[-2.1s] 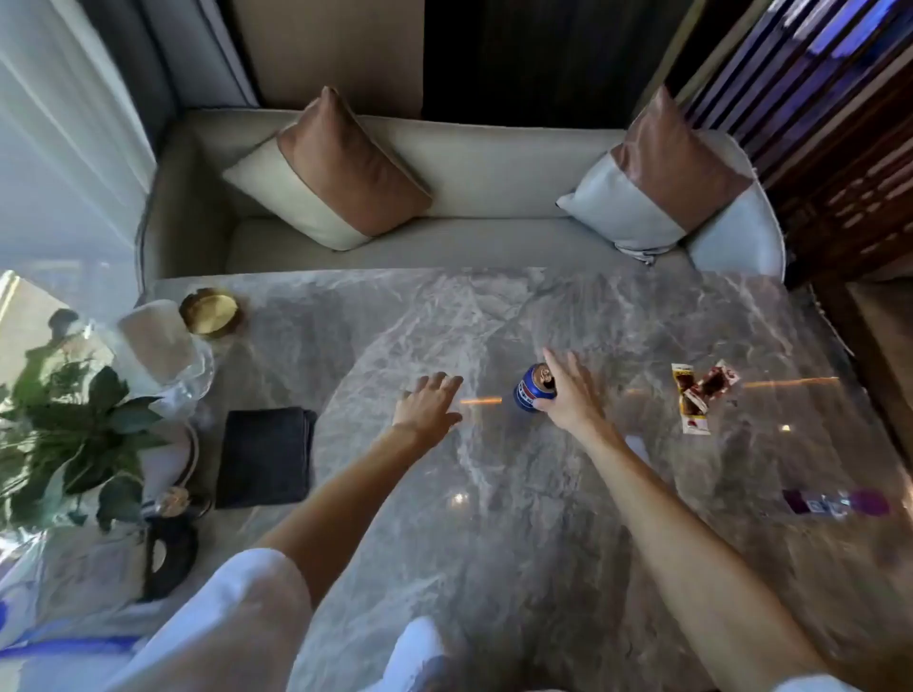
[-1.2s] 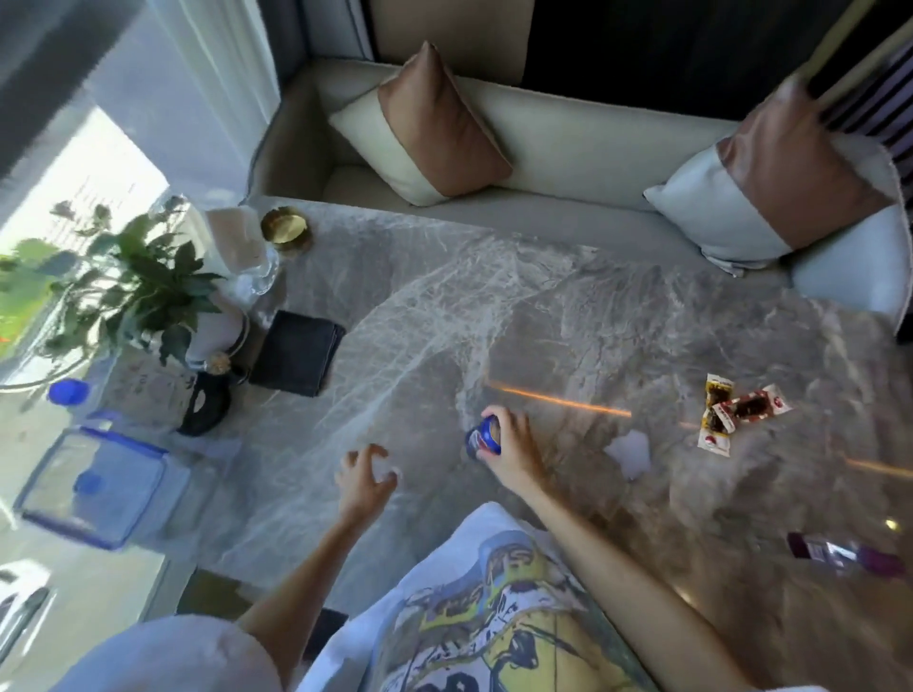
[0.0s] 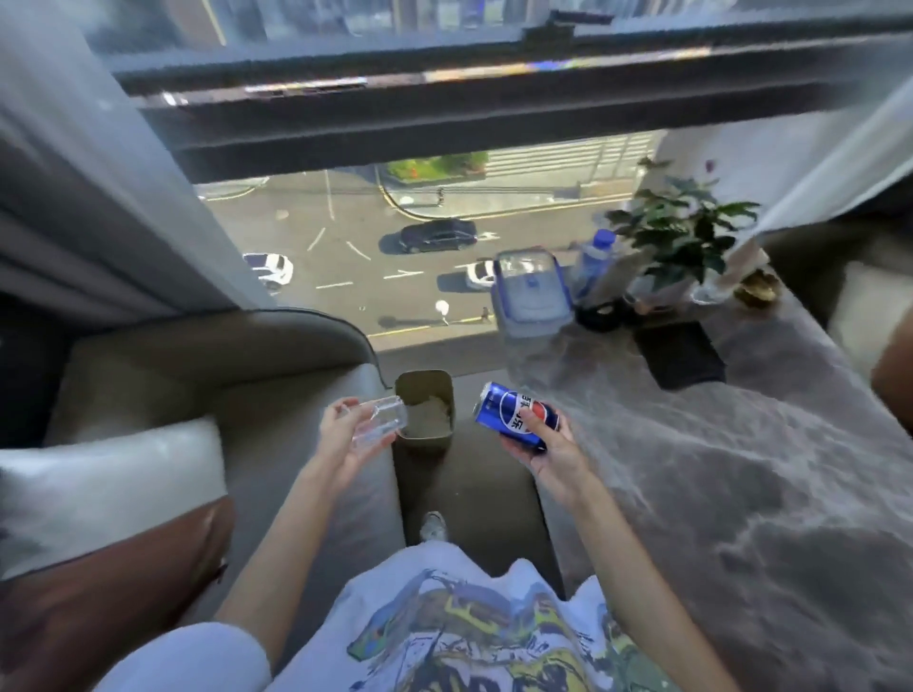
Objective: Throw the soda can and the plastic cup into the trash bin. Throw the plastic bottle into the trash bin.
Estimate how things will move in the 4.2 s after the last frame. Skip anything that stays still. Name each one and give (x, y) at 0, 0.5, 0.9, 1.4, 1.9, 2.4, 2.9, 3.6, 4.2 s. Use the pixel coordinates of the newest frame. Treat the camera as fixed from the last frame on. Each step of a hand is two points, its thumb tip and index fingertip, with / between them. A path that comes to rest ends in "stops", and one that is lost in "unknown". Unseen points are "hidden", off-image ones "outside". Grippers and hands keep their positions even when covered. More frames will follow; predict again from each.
blue Pepsi can: (515, 414) (448, 339) (454, 305) (439, 366) (443, 403) (433, 418) (432, 426) stops
clear plastic cup: (379, 418) (302, 355) (311, 325) (375, 368) (422, 409) hidden hidden hidden hidden
left hand: (376, 412)/(364, 404) (297, 346)/(286, 342) (306, 314)/(297, 311) (368, 368)/(362, 365) (417, 402)/(420, 408) (414, 402)/(414, 421) (414, 411)/(414, 412) (441, 404)/(443, 400) (677, 413)/(684, 395)
right hand: (522, 413)/(530, 406) (448, 334)/(464, 326) (452, 296)/(468, 291) (436, 360)/(446, 359) (436, 405)/(453, 404) (427, 415)/(445, 412) (434, 407)/(436, 405) (489, 418)/(487, 420) (786, 544)/(779, 535)

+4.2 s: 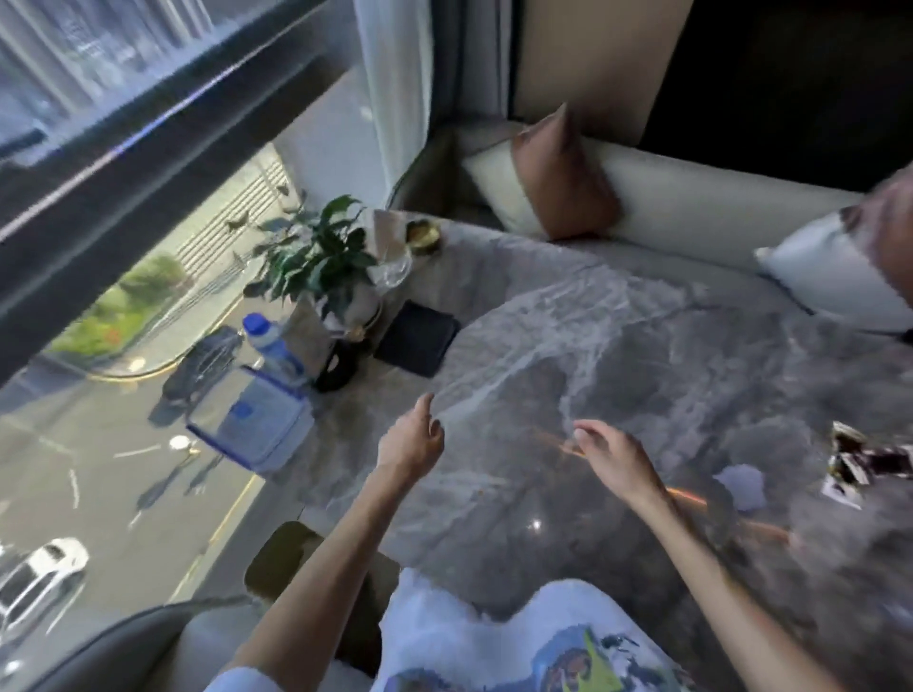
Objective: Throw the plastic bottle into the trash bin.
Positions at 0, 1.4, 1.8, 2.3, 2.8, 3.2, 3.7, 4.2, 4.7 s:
clear bottle with purple label: hidden outside outside (901, 579) (594, 448) (258, 531) outside (181, 600) (302, 563)
left hand: (434, 421)/(429, 395) (852, 488)/(852, 489) outside outside (534, 447)/(543, 456) (116, 638)/(141, 623) outside outside (236, 598)/(241, 593)
right hand: (578, 435)/(571, 430) outside outside outside (666, 470)/(669, 436) (274, 529)/(273, 496) outside/(23, 642) (139, 573)/(152, 579) (277, 543)/(287, 542)

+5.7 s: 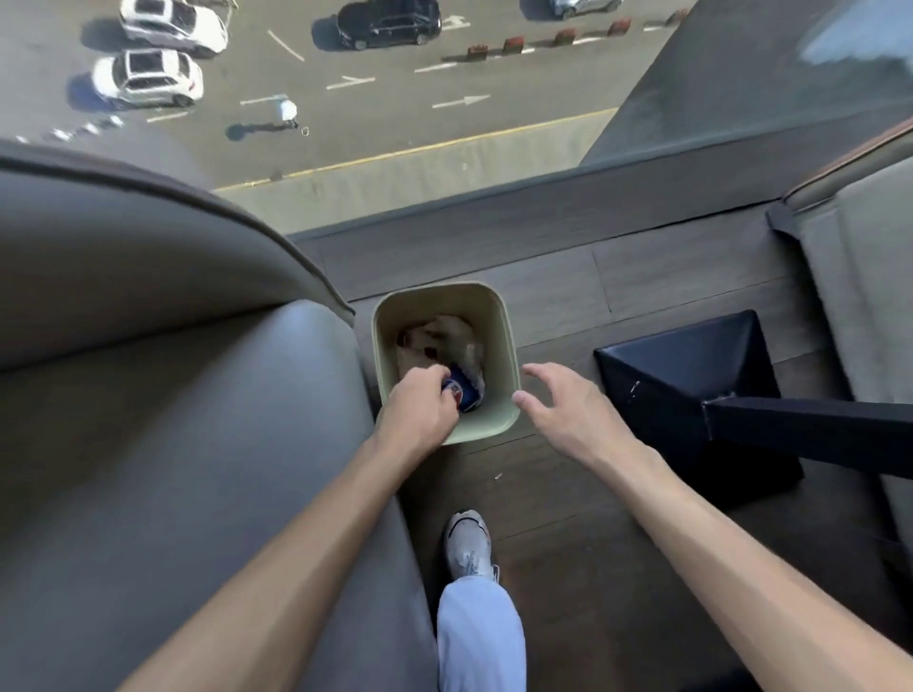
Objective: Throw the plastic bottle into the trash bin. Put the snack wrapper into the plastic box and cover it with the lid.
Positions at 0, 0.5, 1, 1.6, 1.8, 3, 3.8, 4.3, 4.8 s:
left hand: (444, 390)/(448, 376) outside unknown

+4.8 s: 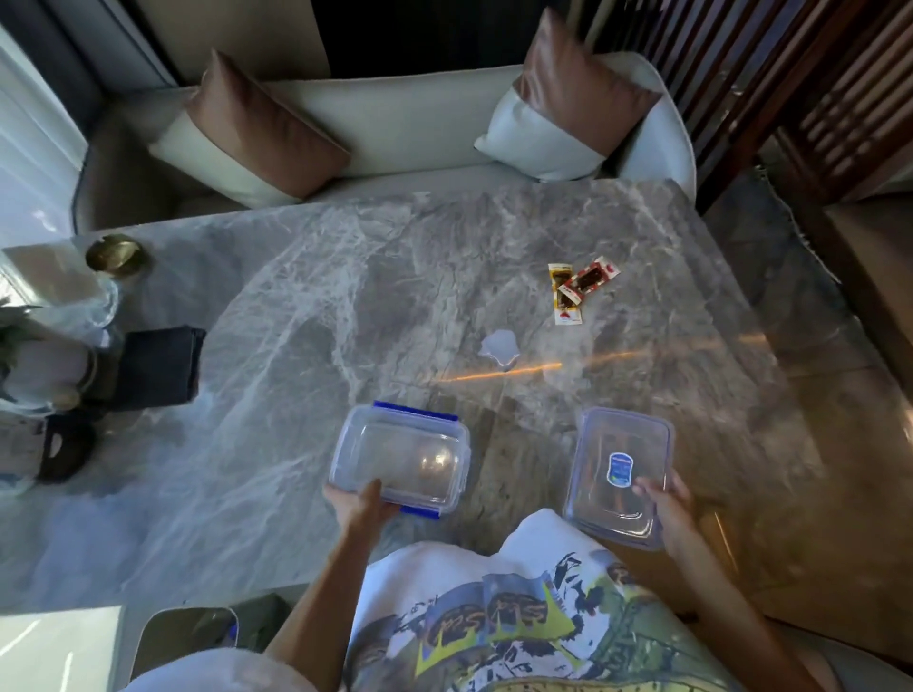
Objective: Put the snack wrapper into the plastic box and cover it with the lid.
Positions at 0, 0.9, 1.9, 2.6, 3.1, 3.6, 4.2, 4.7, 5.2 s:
clear lid with blue sticker: (621, 472) (502, 461) stops
red and yellow snack wrappers: (578, 288) (578, 288) (570, 294) (574, 308) (518, 399) (395, 478) (408, 460) (411, 472) (407, 476)
left hand: (376, 486)/(349, 481) (383, 507)/(374, 515) (580, 266)/(551, 276) (585, 289)/(580, 276) (538, 393)/(529, 369) (369, 506)/(372, 457) (356, 455)/(356, 450) (365, 472)/(367, 468) (371, 482)/(366, 460)
right hand: (641, 484)/(654, 469) (490, 504)/(517, 455) (611, 272)/(598, 261) (615, 288)/(608, 260) (541, 362)/(532, 347) (401, 442)/(398, 438) (425, 461)/(439, 451) (422, 478)/(450, 450) (424, 480)/(443, 443)

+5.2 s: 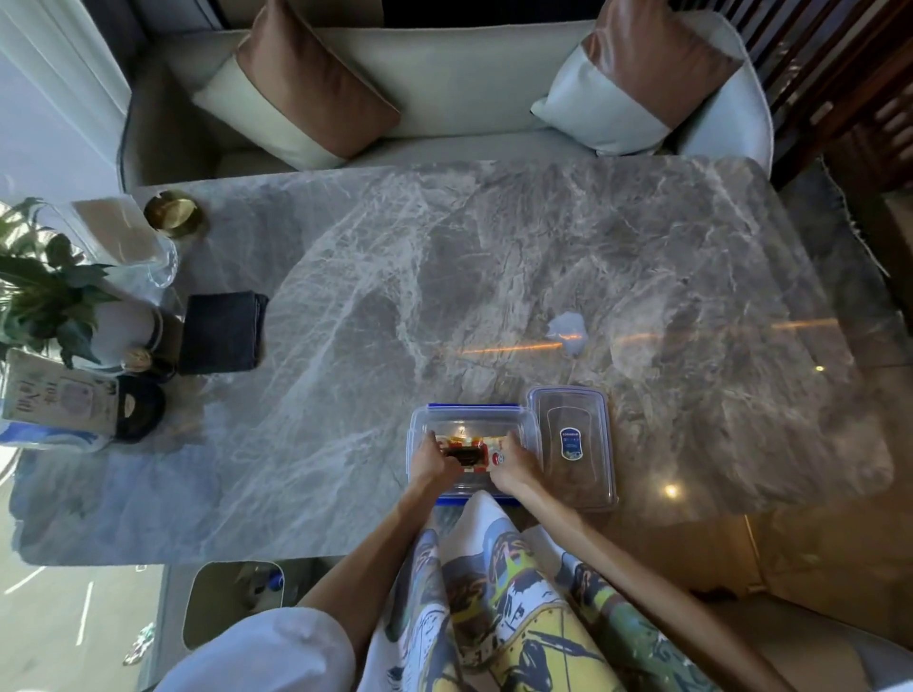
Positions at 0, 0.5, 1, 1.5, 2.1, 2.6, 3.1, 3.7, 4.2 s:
clear lid with blue sticker: (571, 447) (571, 447) (568, 448) (602, 425) (463, 434) (474, 445) (473, 449) stops
left hand: (447, 462)/(438, 439) (463, 420)/(476, 406) (557, 398)/(560, 382) (588, 373)/(574, 356) (407, 453)/(404, 454) (416, 458)/(404, 456) (424, 461)/(404, 455) (464, 408)/(458, 380) (462, 408)/(472, 397)
right hand: (498, 463)/(513, 426) (535, 432)/(531, 424) (598, 513)/(597, 520) (633, 489)/(632, 482) (516, 448)/(524, 406) (537, 462)/(541, 416) (530, 464)/(541, 419) (494, 454)/(545, 421) (497, 453)/(547, 422)

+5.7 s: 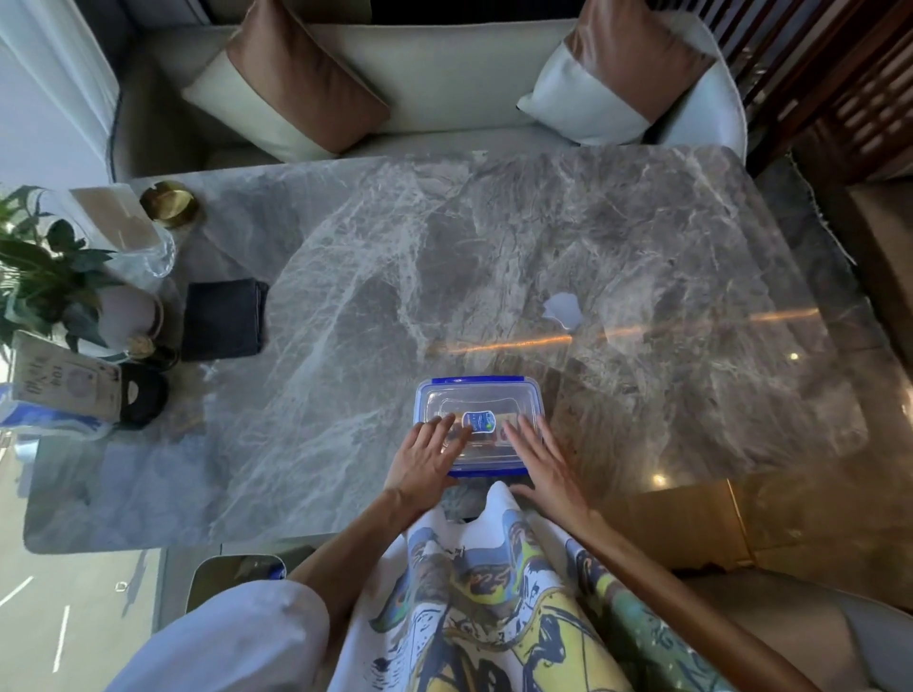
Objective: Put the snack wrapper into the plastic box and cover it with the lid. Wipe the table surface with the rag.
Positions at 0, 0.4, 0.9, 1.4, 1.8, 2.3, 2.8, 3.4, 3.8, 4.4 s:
clear plastic box with blue clips: (479, 428) (480, 426) (480, 426) (462, 419) (340, 440) (112, 497) (79, 494) stops
clear lid with blue sticker: (479, 422) (480, 422) (478, 422) (456, 414) (340, 433) (119, 489) (83, 490) (77, 490) (69, 488) (69, 488)
red and yellow snack wrappers: (478, 431) (478, 431) (482, 429) (460, 425) (342, 438) (107, 493) (61, 488) (55, 491) (42, 485) hidden
left hand: (460, 476)/(467, 418) (459, 472)/(466, 419) (420, 412)/(402, 413) (401, 429)/(379, 431) (315, 456)/(313, 457) (78, 525)/(89, 530) (20, 509)/outside (66, 502)/outside (142, 414)/(135, 391) (175, 324)/(174, 317)
right hand: (508, 488)/(513, 420) (515, 474)/(517, 416) (528, 424)/(555, 383) (507, 421)/(517, 395) (386, 432)/(396, 401) (151, 473)/(166, 440) (121, 464)/(140, 419) (122, 492)/(107, 443) (199, 362)/(212, 340) (214, 319)/(225, 303)

